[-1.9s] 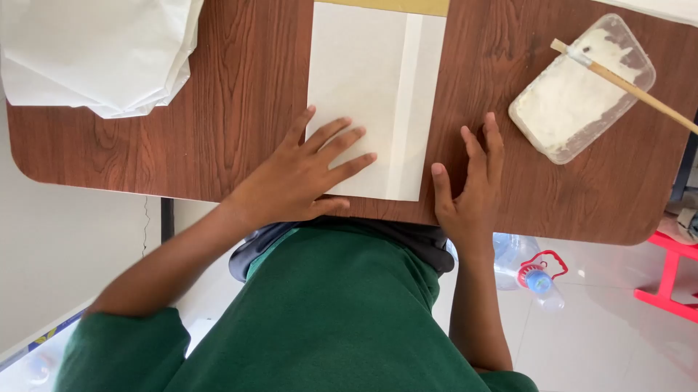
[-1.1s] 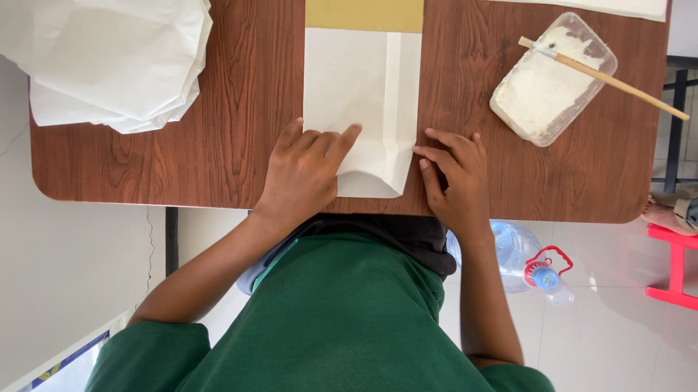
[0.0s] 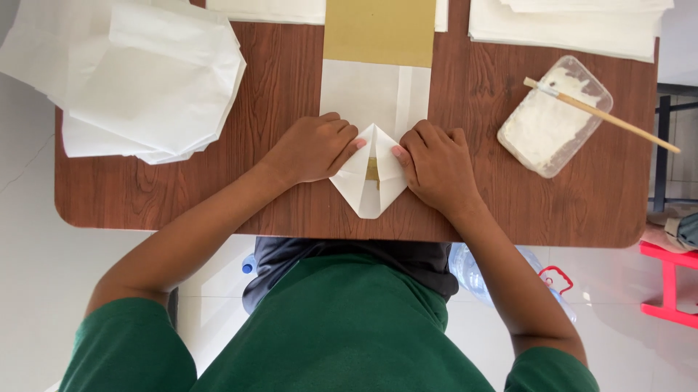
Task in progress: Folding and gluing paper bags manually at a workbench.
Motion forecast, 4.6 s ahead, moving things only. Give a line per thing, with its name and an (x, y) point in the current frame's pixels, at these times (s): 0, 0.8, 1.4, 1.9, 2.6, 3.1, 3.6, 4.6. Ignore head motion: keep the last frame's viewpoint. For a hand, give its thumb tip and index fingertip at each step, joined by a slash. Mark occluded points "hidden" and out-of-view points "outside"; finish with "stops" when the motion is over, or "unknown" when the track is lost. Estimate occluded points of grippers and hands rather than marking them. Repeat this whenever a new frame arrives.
white paper bag: (374, 131) (376, 111) stops
left hand: (362, 141)/(347, 144) (363, 128)/(343, 135) (363, 122)/(351, 122) (365, 110)/(354, 118) (355, 130)/(344, 135) (346, 136)/(339, 136) (346, 133)/(341, 135) (347, 133)/(351, 133)
right hand: (395, 146)/(408, 151) (384, 123)/(395, 135) (383, 120)/(387, 119) (391, 134)/(401, 122) (381, 135)/(402, 138) (383, 142)/(398, 135) (379, 138)/(393, 136) (393, 138)/(378, 134)

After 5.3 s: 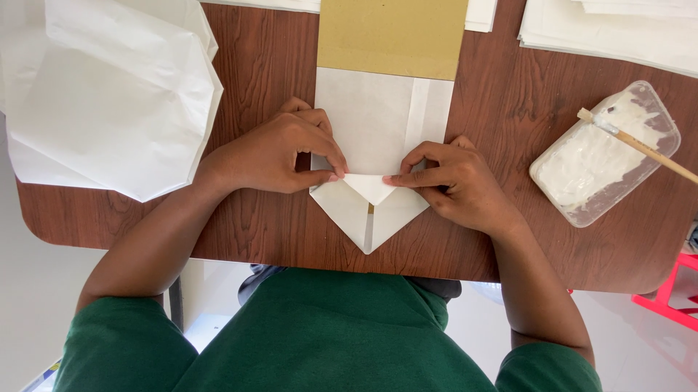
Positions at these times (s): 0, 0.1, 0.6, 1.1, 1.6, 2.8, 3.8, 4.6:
left hand: (337, 178)/(339, 180) (342, 178)/(336, 180) (352, 177)/(330, 174) (344, 184)/(334, 172) (337, 181)/(344, 174) (327, 183)/(332, 177) (344, 174)/(323, 180) (335, 176)/(324, 180)
right hand: (411, 180)/(391, 183) (413, 181)/(392, 184) (389, 185)/(389, 170) (397, 181)/(394, 170) (405, 184)/(381, 194) (394, 183)/(381, 212) (400, 176)/(404, 179) (399, 173)/(405, 180)

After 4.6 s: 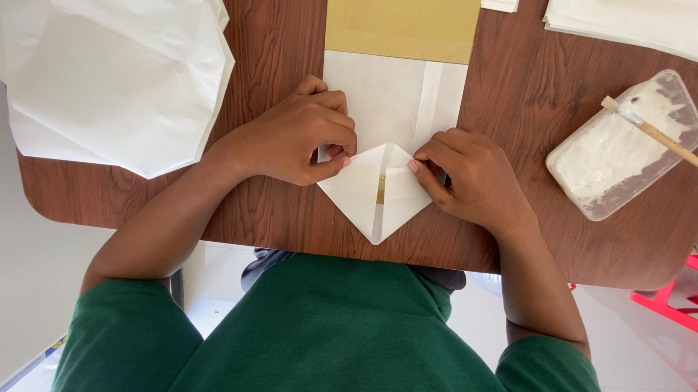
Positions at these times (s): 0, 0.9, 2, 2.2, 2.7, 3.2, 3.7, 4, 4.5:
white paper bag: (389, 138) (388, 137) (388, 137) (389, 137) (389, 139) (386, 149) (373, 159) (370, 160) (372, 153)
left hand: (347, 159)/(336, 163) (363, 142)/(360, 139) (359, 143)/(375, 125) (358, 143)/(380, 125) (361, 171)/(393, 124) (356, 169)/(355, 147) (342, 168)/(357, 162) (336, 171)/(351, 163) (342, 170)/(346, 164)
right hand: (414, 159)/(419, 166) (411, 155)/(396, 138) (411, 156)/(399, 129) (409, 156)/(405, 132) (414, 151)/(405, 151) (425, 152)/(427, 147) (393, 178)/(401, 176) (385, 170)/(398, 167) (394, 181)/(393, 167)

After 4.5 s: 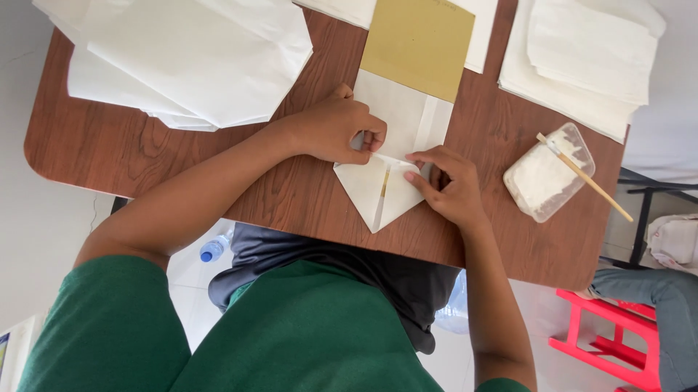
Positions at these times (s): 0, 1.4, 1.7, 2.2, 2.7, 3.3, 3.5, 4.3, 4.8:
white paper bag: (393, 147) (399, 134) stops
left hand: (367, 158)/(370, 154) (386, 161)/(374, 157) (388, 169)/(371, 157) (385, 174)/(371, 157) (374, 155)/(369, 160) (384, 148)/(367, 157) (378, 157)/(365, 159) (392, 156)/(386, 153) (386, 164)/(386, 160)
right hand: (407, 171)/(408, 159) (405, 160)/(403, 156) (392, 169)/(405, 156) (398, 171)/(406, 158) (406, 167)/(405, 157) (406, 158)/(407, 159) (406, 160)/(405, 158) (401, 158)/(406, 158) (391, 172)/(405, 155)

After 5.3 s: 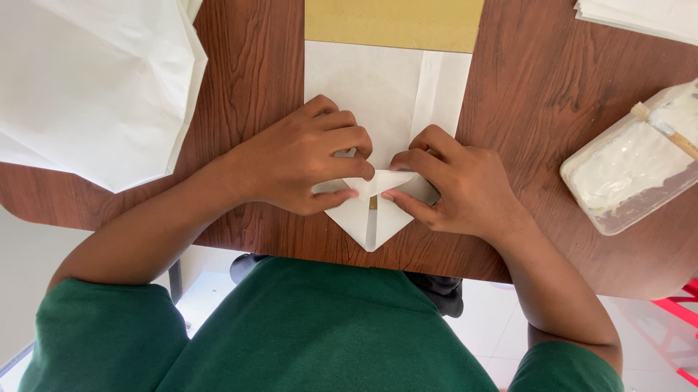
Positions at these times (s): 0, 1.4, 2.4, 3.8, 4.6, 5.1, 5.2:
white paper bag: (382, 135) (378, 151) (394, 160) (403, 146) stops
wooden glue brush: (676, 138) (676, 138) (684, 133) outside outside outside outside
left hand: (358, 190)/(364, 177) (354, 145)/(371, 137) (368, 163)/(403, 148) (379, 177)/(408, 128) (377, 171)/(412, 125) (373, 175)/(410, 126) (371, 178)/(410, 123)
right hand: (386, 190)/(395, 162) (400, 166)/(393, 147) outside outside outside outside outside

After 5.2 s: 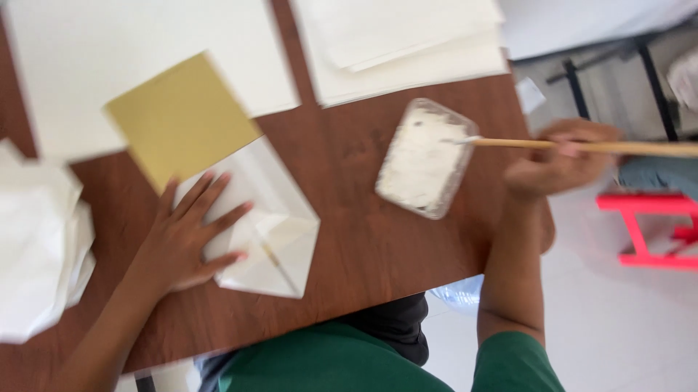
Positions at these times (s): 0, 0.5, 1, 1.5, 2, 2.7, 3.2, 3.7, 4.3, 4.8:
white paper bag: (256, 220) (237, 227) (234, 220) stops
wooden glue brush: (567, 146) (351, 166) (282, 215) (265, 249) (264, 224) (265, 218) (264, 240) (265, 252) (269, 234) (285, 231)
left hand: (242, 252)/(247, 204) (238, 268)/(241, 207) (237, 271)/(236, 203) (234, 273)/(234, 203) (235, 274)/(234, 203) (236, 272)/(225, 192) (237, 272)/(226, 192) (238, 272)/(226, 193) (237, 270)/(227, 194) (230, 271)/(235, 206)
right hand: (576, 142)/(554, 141) (394, 137)/(398, 136) (307, 205)/(317, 200) (295, 250)/(313, 233) (293, 222)/(309, 215) (285, 219)/(299, 207) (286, 238)/(313, 227) (295, 247)/(315, 235) (286, 234)/(304, 221) (322, 230)/(333, 218)

